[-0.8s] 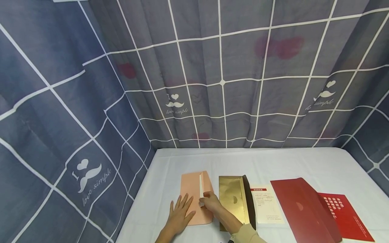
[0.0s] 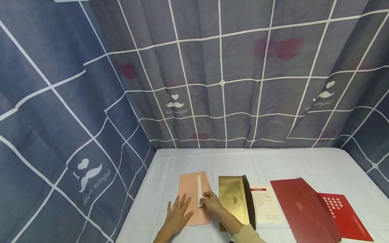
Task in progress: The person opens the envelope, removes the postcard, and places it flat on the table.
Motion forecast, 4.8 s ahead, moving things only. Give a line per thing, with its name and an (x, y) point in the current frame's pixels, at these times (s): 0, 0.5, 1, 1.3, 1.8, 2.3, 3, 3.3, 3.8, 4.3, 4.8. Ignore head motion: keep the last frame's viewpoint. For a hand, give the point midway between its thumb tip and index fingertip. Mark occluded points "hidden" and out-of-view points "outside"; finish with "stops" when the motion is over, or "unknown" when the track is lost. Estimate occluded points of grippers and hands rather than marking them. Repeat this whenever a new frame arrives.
pink envelope: (193, 197) (192, 197) (192, 197) (192, 197) (192, 198) (192, 198) (188, 198) (186, 198) (182, 198) (173, 197) (171, 197)

